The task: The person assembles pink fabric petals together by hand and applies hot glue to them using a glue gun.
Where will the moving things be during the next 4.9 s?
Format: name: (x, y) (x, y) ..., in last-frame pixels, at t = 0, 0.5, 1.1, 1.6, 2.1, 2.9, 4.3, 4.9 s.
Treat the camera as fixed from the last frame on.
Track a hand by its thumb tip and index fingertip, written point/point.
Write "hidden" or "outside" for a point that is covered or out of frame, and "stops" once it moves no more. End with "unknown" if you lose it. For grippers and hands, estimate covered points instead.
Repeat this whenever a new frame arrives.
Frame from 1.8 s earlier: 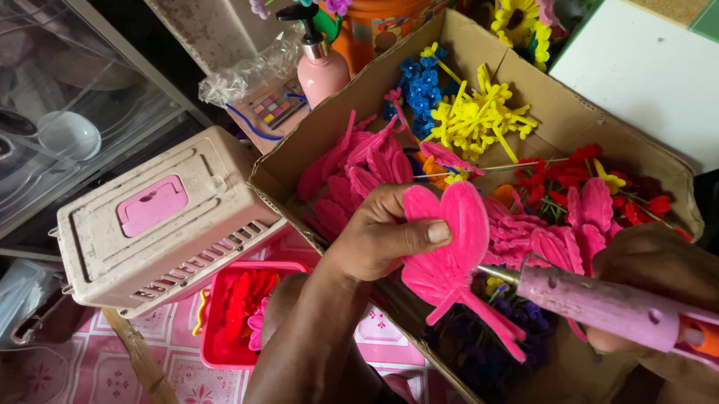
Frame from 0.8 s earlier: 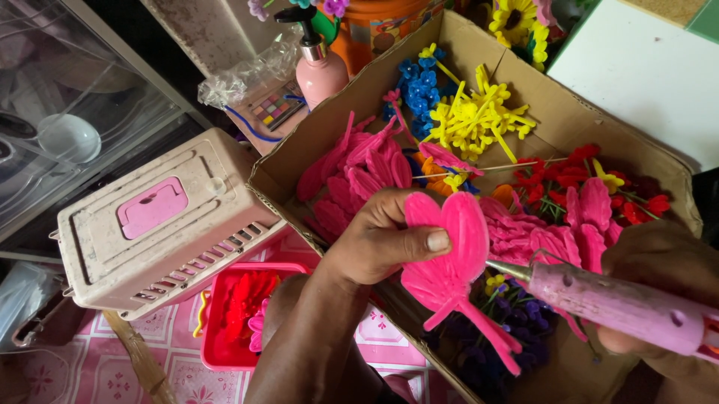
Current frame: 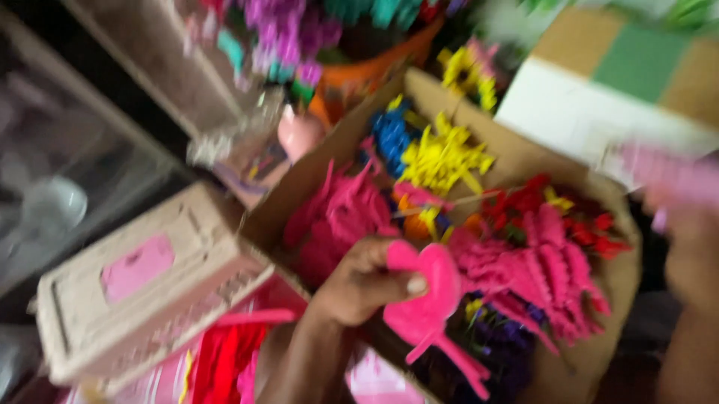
pink hot glue gun: (668, 174) (695, 10) outside stops
fan of joined pink petals: (425, 294) (365, 258) (292, 235) (301, 233) (302, 226) (451, 294) (457, 251) (445, 243)
single pink petal: hidden hidden hidden hidden (482, 131) (509, 219) (512, 226) (579, 254)
left hand: (423, 285)/(408, 287) (358, 245)/(360, 250) (277, 220)/(276, 214) (291, 220)/(287, 219) (290, 212)/(290, 210) (445, 281)/(448, 276) (454, 239)/(454, 251) (443, 231)/(445, 242)
right hand: (642, 211)/(602, 171) (660, 50)/(666, 57) (465, 194)/(462, 184) (386, 215)/(396, 204) (478, 151)/(480, 131) (499, 244)/(492, 235) (505, 250)/(493, 233) (562, 269)/(550, 256)

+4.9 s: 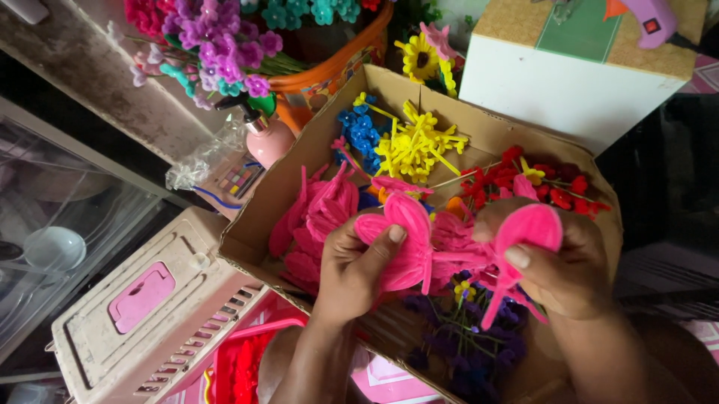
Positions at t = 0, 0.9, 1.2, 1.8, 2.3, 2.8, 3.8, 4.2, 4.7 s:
fan of joined pink petals: (401, 241) (374, 239) (392, 236) (416, 242) (418, 247) (418, 246) (421, 241) stops
single pink petal: (528, 233) (508, 183) (487, 225) (471, 209) (473, 210) (472, 217) (467, 217) (459, 211) (457, 210)
left hand: (397, 229)/(401, 240) (364, 226)/(364, 228) (389, 223)/(391, 239) (417, 228)/(413, 246) (417, 235)/(413, 250) (414, 234)/(411, 247) (411, 228)/(410, 243) stops
right hand: (514, 251)/(502, 239) (512, 200)/(502, 190) (484, 249)/(471, 241) (464, 231)/(462, 220) (461, 232)/(461, 222) (464, 234)/(462, 223) (458, 234)/(454, 228) (453, 244)/(442, 237) (450, 245)/(439, 245)

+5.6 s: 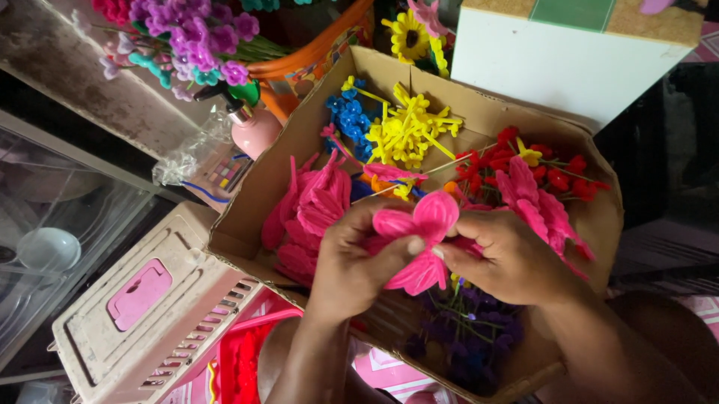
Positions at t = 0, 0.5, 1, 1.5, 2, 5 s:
fan of joined pink petals: (418, 241) (423, 247) (420, 246) (412, 239) (419, 240) (586, 74)
single pink petal: (436, 215) (438, 216) (432, 216) (422, 208) (428, 212) (687, 89)
left hand: (420, 243)/(409, 218) (429, 237)/(426, 236) (423, 232)/(423, 238) (417, 226)/(415, 233) (423, 226)/(419, 232) unknown
right hand: (436, 249)/(441, 250) (440, 250)/(448, 261) (440, 251)/(450, 260) (432, 281)/(427, 273) (438, 250)/(443, 258) (580, 114)/(586, 105)

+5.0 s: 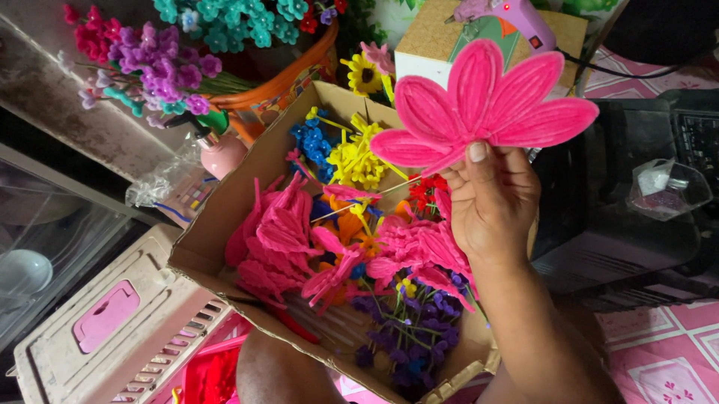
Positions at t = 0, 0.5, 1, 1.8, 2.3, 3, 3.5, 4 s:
fan of joined pink petals: (477, 110) (483, 111) (436, 151) (406, 176) (406, 176) (392, 191) stops
single pink petal: (546, 122) (551, 125) (503, 144) (464, 179) (467, 177) (451, 173) (444, 190) (444, 196)
right hand: (477, 140)/(480, 133) (480, 142)/(483, 135) (437, 181)/(441, 168) (412, 208)/(409, 206) (428, 195)/(417, 191) (402, 217)/(400, 218) (387, 219)/(382, 221) (384, 223)/(374, 219)

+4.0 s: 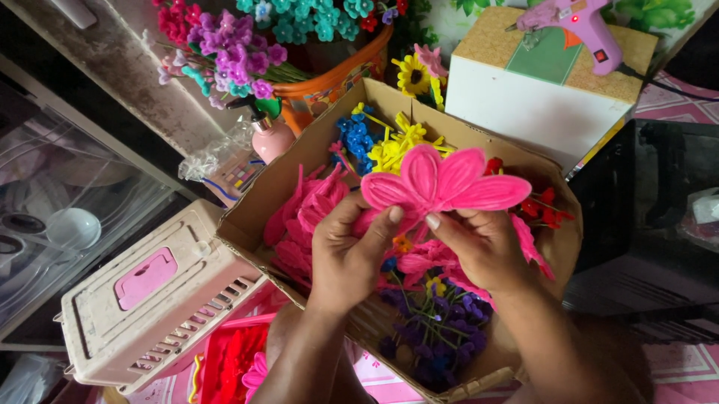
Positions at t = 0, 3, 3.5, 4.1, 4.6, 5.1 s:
fan of joined pink petals: (438, 189) (452, 190) (429, 223) (417, 271) (320, 314) outside
single pink petal: (492, 193) (511, 197) (483, 223) (469, 303) (355, 279) hidden
left hand: (407, 206)/(400, 191) (328, 293)/(327, 290) (358, 250)/(357, 248) (275, 347)/(277, 355) (272, 403)/(272, 361) outside
right hand: (426, 215)/(417, 209) (446, 212)/(439, 203) (425, 240)/(429, 249) (437, 243)/(432, 229) (357, 329)/(354, 329) (415, 337)/(406, 306)

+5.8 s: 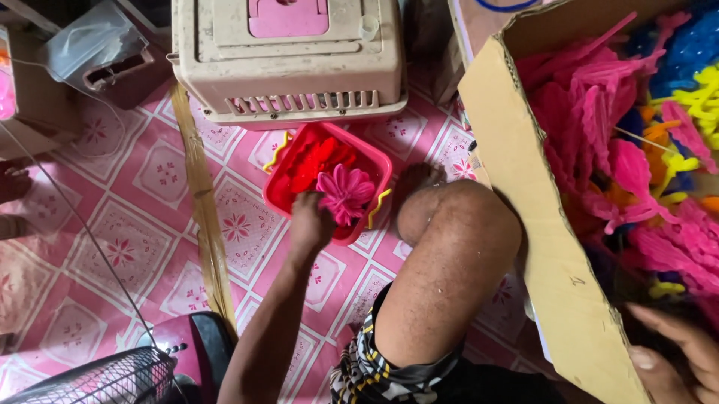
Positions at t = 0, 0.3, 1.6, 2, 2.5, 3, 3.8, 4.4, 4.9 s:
single pink petal: hidden hidden (680, 175) (680, 175) (672, 160) outside outside outside outside
single pink petal: hidden hidden (586, 207) (586, 207) (586, 207) (586, 207) (579, 188) (573, 175) (611, 157)
left hand: (320, 209)/(331, 196) (354, 214)/(353, 207) (519, 178)/(514, 175) outside outside outside outside outside outside
right hand: (634, 349)/(634, 309) (630, 348)/(634, 309) outside outside (671, 208)/(666, 210) outside outside (632, 189)/(626, 190) (630, 190)/(639, 191)

